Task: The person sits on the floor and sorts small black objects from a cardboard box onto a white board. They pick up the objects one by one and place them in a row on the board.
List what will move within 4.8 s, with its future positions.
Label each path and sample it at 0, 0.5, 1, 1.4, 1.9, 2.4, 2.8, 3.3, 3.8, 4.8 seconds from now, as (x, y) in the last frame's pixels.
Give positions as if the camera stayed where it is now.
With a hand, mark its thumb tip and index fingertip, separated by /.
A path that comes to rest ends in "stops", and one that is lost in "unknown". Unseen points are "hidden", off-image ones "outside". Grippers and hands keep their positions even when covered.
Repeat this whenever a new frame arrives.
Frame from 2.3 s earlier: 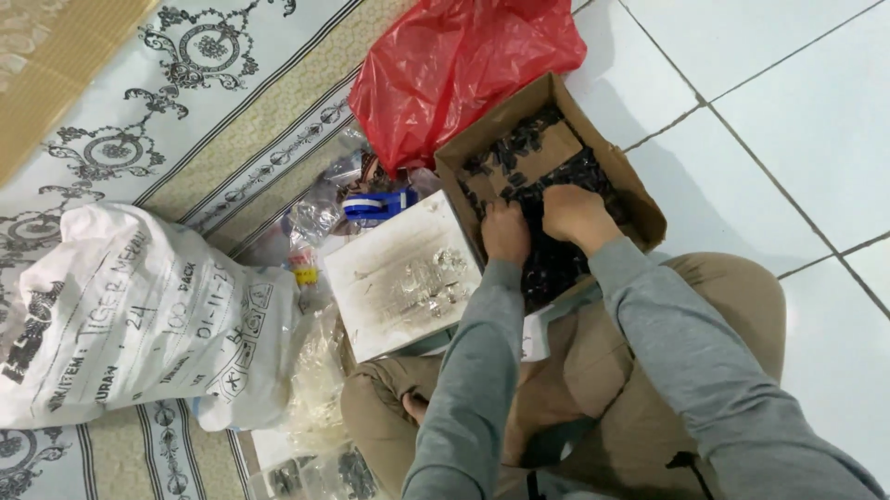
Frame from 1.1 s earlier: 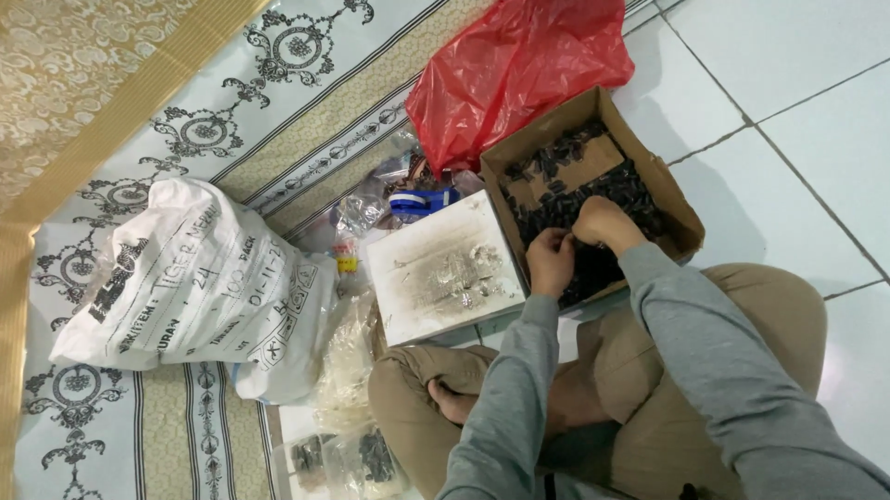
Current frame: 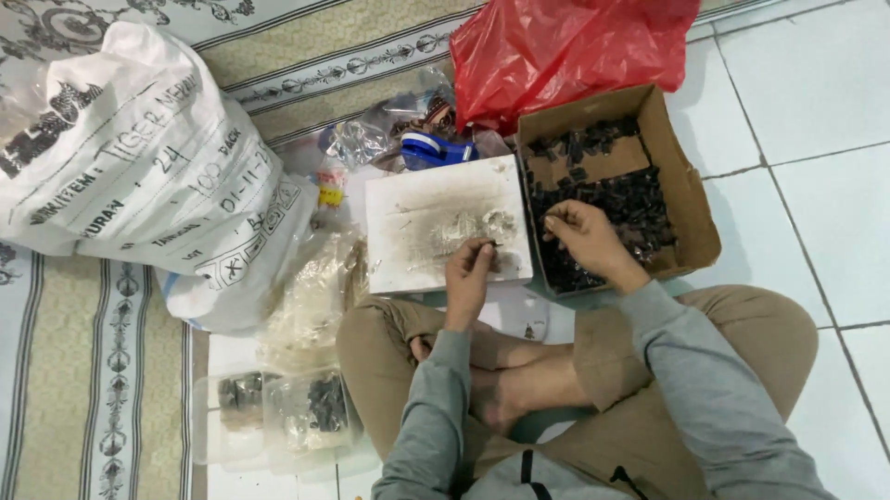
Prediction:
small black plastic piece: (547, 235) (515, 242) (517, 251) (514, 249) (520, 235) (527, 225) (525, 175) (513, 167) (514, 168) (514, 160)
left hand: (489, 246)/(494, 242) (503, 249)/(505, 241) (506, 251)/(508, 244) (503, 252)/(505, 243) (494, 248)/(495, 236) (500, 253)/(499, 229) (499, 197)/(494, 170) (505, 195)/(494, 168) stops
right hand: (552, 219)/(547, 220) (520, 239)/(514, 237) (519, 249)/(515, 249) (512, 248)/(506, 245) (518, 236)/(519, 232) (525, 225)/(524, 221) (519, 177)/(522, 171) (508, 166)/(509, 163) (505, 170)/(507, 166) (504, 160)/(508, 156)

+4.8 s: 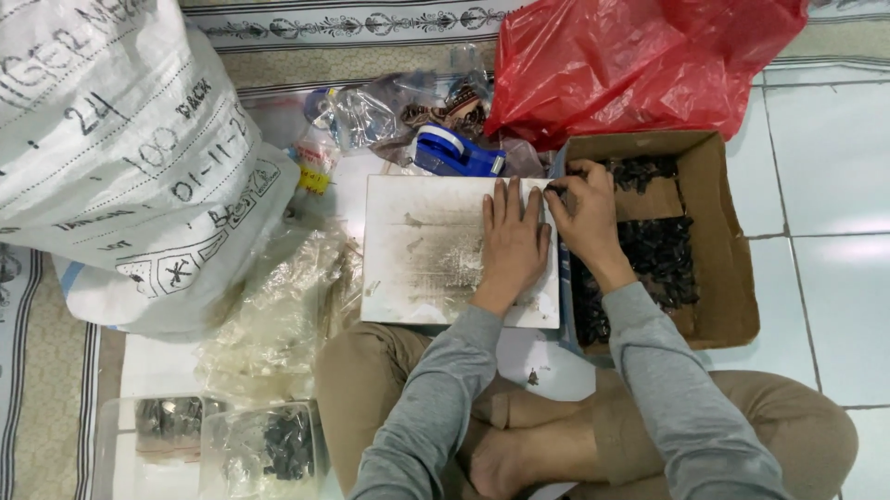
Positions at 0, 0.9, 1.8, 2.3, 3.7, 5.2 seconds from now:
left hand: (548, 226)/(537, 190) (542, 225)/(530, 191) (559, 255)/(564, 226) (618, 268)/(620, 270) (666, 276)/(657, 267) (550, 294)/(557, 285)
right hand: (549, 190)/(553, 185) (544, 204)/(547, 199) (635, 234)/(649, 210) (641, 285)/(646, 267) (667, 269)/(661, 262) (583, 287)/(574, 283)

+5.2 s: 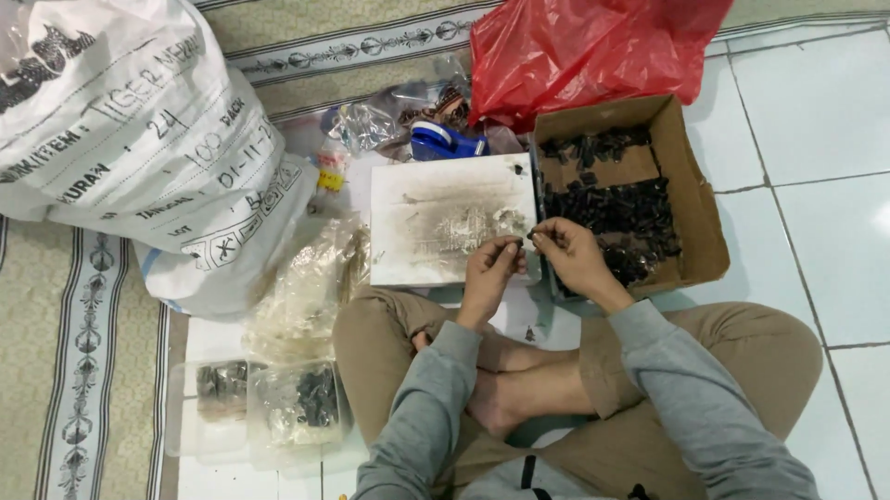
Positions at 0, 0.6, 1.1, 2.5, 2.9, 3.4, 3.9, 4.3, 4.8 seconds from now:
small black plastic piece: (531, 235) (525, 244) (527, 237) (504, 172) stops
left hand: (513, 245)/(521, 238) (516, 242)/(521, 236) (518, 237)/(523, 230) (504, 199)/(489, 174) (505, 201)/(490, 175) (530, 206)/(529, 182) (589, 256)/(587, 260) (596, 255)/(596, 261) (612, 234)/(612, 236)
right hand: (539, 235)/(532, 233) (531, 244)/(524, 246) (533, 238)/(527, 236) (507, 175)/(508, 169) (507, 179)/(508, 168) (599, 202)/(612, 187) (602, 258)/(615, 242) (616, 249)/(621, 239) (614, 235)/(614, 232)

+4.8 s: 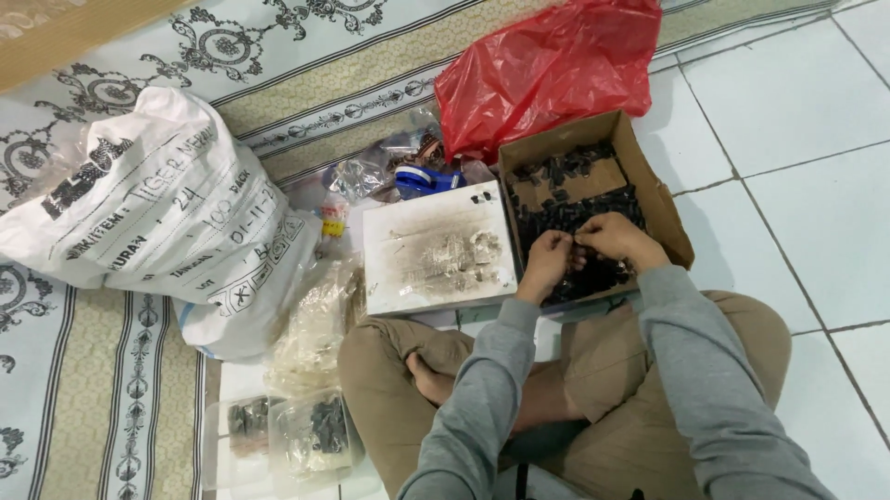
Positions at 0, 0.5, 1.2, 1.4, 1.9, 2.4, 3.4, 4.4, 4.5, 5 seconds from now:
small black plastic piece: hidden hidden (506, 241) (498, 241) (496, 250) (498, 246) (467, 192) stops
left hand: (575, 238)/(579, 240) (563, 253)/(567, 252) (474, 254)/(478, 247) (482, 253)/(485, 247) (484, 251)/(486, 244) (487, 246)/(490, 239) (458, 223)/(440, 201) (464, 221)/(444, 200) (463, 220)/(442, 198) (515, 237)/(513, 234)
right hand: (576, 239)/(579, 236) (583, 246)/(590, 246) (506, 239)/(501, 239) (499, 240)/(496, 242) (497, 248)/(494, 252) (500, 245)/(497, 246) (464, 192)/(464, 187) (467, 196)/(462, 183) (478, 188)/(471, 174) (596, 262)/(612, 250)

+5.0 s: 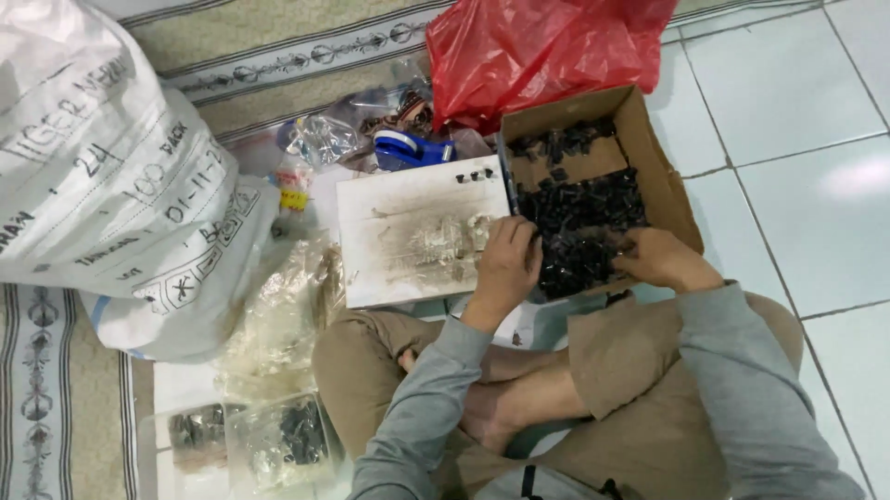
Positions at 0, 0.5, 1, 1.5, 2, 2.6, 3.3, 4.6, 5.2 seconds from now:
small black plastic piece: hidden hidden hidden hidden hidden (566, 214) (562, 230) (511, 244) (514, 236)
left hand: (538, 238)/(536, 234) (573, 220)/(575, 220) (588, 216)/(586, 213) (593, 224)/(593, 216) (583, 235)/(583, 235) (568, 219)/(565, 216) (561, 232)/(560, 233) (502, 246)/(501, 239) (508, 240)/(507, 229)
right hand: (610, 262)/(621, 248) (608, 241)/(606, 233) (609, 213)/(608, 209) (604, 214)/(605, 218) (608, 224)/(608, 227) (588, 222)/(579, 217) (579, 233)/(575, 233) (517, 240)/(511, 245) (519, 235)/(512, 232)

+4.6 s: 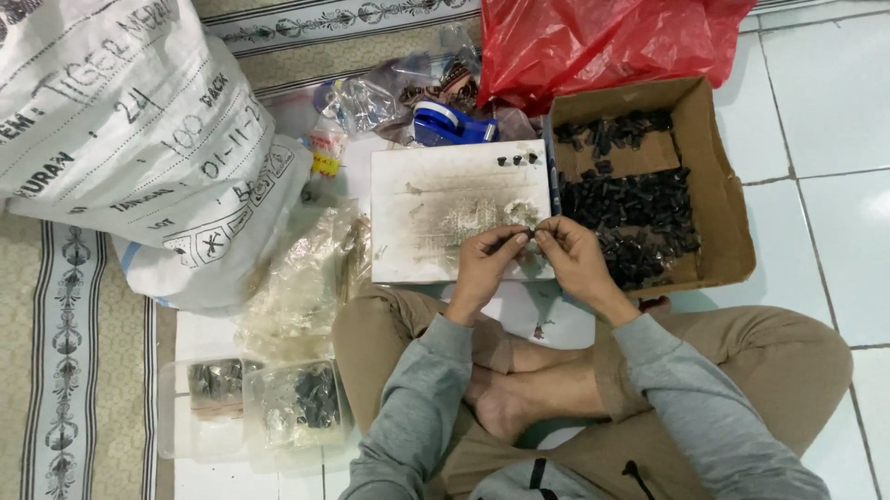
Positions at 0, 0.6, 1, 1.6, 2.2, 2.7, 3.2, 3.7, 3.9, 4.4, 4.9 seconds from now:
small black plastic piece: (533, 233) (537, 225) (519, 197) (499, 161) (494, 161) stops
left hand: (524, 235)/(524, 227) (531, 229)/(532, 218) (501, 207)/(495, 184) (497, 199)/(470, 166) (495, 200)/(470, 166) (530, 218)/(531, 194) (604, 256)/(604, 262) (608, 268)/(609, 272) (608, 263)/(607, 270) (622, 236)/(623, 232) (626, 235)/(625, 228)
right hand: (540, 230)/(533, 235) (543, 226)/(537, 222) (520, 197)/(518, 191) (493, 164)/(495, 155) (494, 163)/(491, 147) (640, 235)/(649, 213) (636, 261)/(639, 244) (634, 251)/(635, 258) (637, 247)/(634, 259) (626, 236)/(631, 241) (625, 234)/(633, 240)

